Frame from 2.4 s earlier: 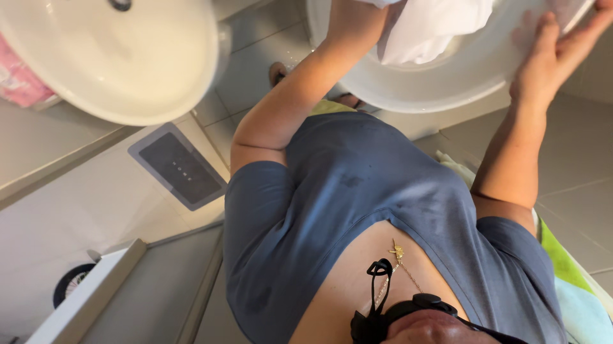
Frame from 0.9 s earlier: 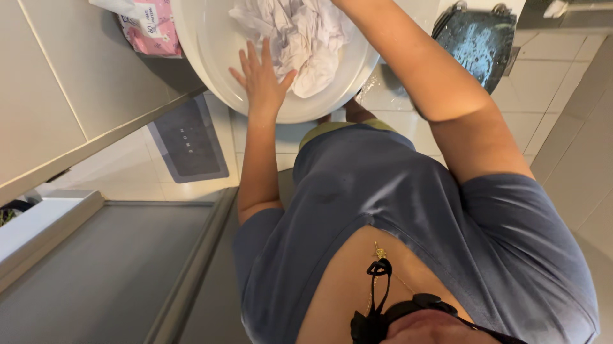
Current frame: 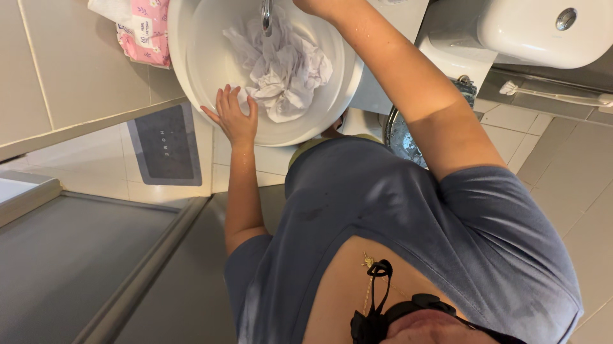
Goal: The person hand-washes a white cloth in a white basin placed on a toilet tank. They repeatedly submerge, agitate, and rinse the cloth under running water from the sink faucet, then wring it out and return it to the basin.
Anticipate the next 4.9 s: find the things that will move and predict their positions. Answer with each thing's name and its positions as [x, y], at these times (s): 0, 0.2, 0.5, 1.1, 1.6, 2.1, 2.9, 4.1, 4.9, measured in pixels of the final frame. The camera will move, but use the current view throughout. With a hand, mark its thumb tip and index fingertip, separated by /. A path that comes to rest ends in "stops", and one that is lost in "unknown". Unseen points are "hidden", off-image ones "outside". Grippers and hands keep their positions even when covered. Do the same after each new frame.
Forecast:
white cloth: [284, 67] [284, 67] [284, 67] [311, 93] [306, 79] [298, 58] [293, 54] [292, 70] [295, 68]
left hand: [250, 98]/[239, 89] [249, 97]/[238, 88] [258, 92]/[253, 85] [323, 88]/[305, 56] [315, 99]/[295, 61] [289, 50]/[280, 12] [291, 44]/[292, 17] [303, 64]/[285, 21] [300, 49]/[297, 12]
right hand: [339, 29]/[338, 32] [340, 36]/[338, 38] [332, 52]/[329, 54] [301, 34]/[296, 33] [300, 15]/[297, 18] [307, 24]/[308, 22] [293, 44]/[302, 27] [314, 56]/[317, 30] [299, 49]/[302, 28]

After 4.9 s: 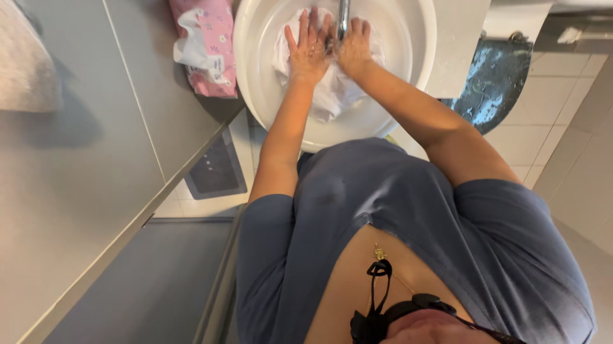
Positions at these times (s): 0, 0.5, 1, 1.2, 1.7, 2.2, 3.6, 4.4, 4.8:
white cloth: [329, 73] [331, 75] [340, 75] [334, 67] [329, 79] [333, 82] [323, 72] [340, 91] [338, 77]
left hand: [331, 48]/[327, 12] [302, 69]/[300, 43] [321, 70]/[305, 35] [335, 70]/[322, 38] [332, 65]/[323, 49] [308, 67]/[290, 49] [334, 73]/[330, 40] [337, 97]/[337, 85] [312, 93]/[298, 47]
right hand: [329, 48]/[332, 25] [360, 74]/[367, 69] [370, 67]/[374, 45] [336, 70]/[345, 37] [329, 55]/[345, 35] [376, 69]/[374, 57] [333, 60]/[341, 39] [367, 109]/[361, 80] [363, 106]/[370, 83]

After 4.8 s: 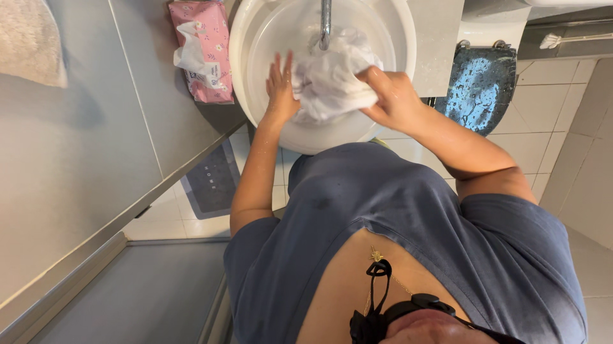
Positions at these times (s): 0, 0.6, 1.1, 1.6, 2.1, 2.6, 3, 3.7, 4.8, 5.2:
white cloth: [333, 80] [327, 76] [321, 90] [327, 94] [342, 84] [324, 91] [322, 91] [320, 85] [320, 93] [323, 92]
left hand: [310, 99]/[295, 56] [314, 88]/[282, 51] [322, 86]/[311, 54] [315, 77]/[306, 55] [294, 96]/[286, 63] [336, 98]/[317, 50] [329, 86]/[318, 54] [324, 109]/[311, 74] [330, 92]/[322, 50] [318, 86]/[315, 55]
right hand: [357, 103]/[362, 80] [360, 103]/[355, 70] [321, 76]/[326, 54] [336, 77]/[337, 63] [399, 90]/[401, 71] [326, 86]/[331, 54] [321, 77]/[325, 54] [344, 88]/[347, 73] [318, 68]/[325, 51] [330, 64]/[334, 51]

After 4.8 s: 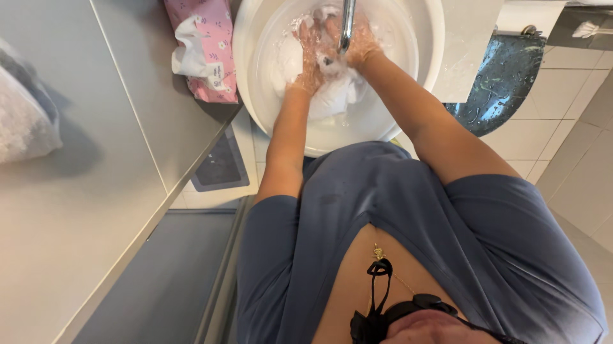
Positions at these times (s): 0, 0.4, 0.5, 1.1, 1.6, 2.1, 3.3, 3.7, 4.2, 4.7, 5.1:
white cloth: [324, 75] [327, 76] [329, 79] [322, 78] [330, 74] [331, 71] [328, 80] [336, 72] [327, 72] [337, 106] [322, 80]
left hand: [335, 73]/[328, 26] [322, 69]/[320, 33] [318, 69]/[321, 40] [334, 104]/[292, 50] [339, 81]/[316, 39] [327, 60]/[310, 29] [327, 79]/[321, 35] [328, 75]/[318, 33] [324, 114]/[308, 82] [309, 123]/[304, 108] [335, 110]/[307, 57]
right hand: [322, 47]/[331, 27] [337, 43]/[342, 28] [350, 55]/[356, 41] [350, 93]/[346, 62] [333, 69]/[320, 35] [337, 44]/[329, 30] [324, 80]/[333, 38] [325, 56]/[332, 31] [353, 103]/[349, 70] [376, 123]/[371, 101] [344, 99]/[344, 52]

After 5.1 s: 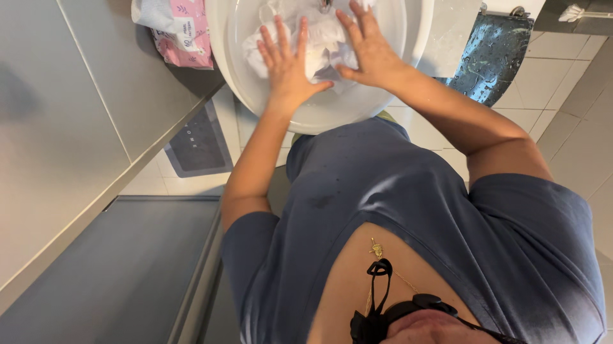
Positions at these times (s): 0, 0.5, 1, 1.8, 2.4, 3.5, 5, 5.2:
white cloth: [316, 46] [314, 51] [321, 45] [314, 46] [323, 39] [320, 53] [326, 50] [327, 54]
left hand: [329, 80]/[301, 18] [323, 54]/outside [310, 48]/[289, 5] [323, 73]/[294, 23] [304, 73]/[288, 31] [337, 79]/[308, 17] [322, 57]/[305, 11] [332, 72]/[313, 8]
right hand: [338, 68]/[340, 15] [318, 48]/[332, 16] [331, 31]/[342, 24] [314, 55]/[321, 12] [339, 84]/[344, 52] [324, 56]/[335, 16] unknown

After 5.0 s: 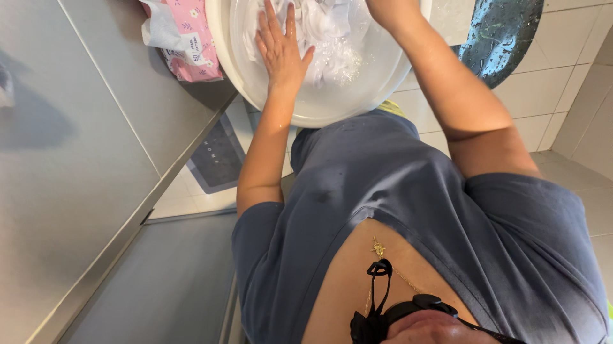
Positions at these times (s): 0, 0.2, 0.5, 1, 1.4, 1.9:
white cloth: [318, 40] [319, 44] [323, 50] [328, 50] [324, 48] [318, 55]
left hand: [315, 47]/[291, 4] [327, 61]/outside [336, 69]/[301, 6] [326, 54]/[301, 10] [313, 93]/[301, 53] [327, 85]/[307, 13]

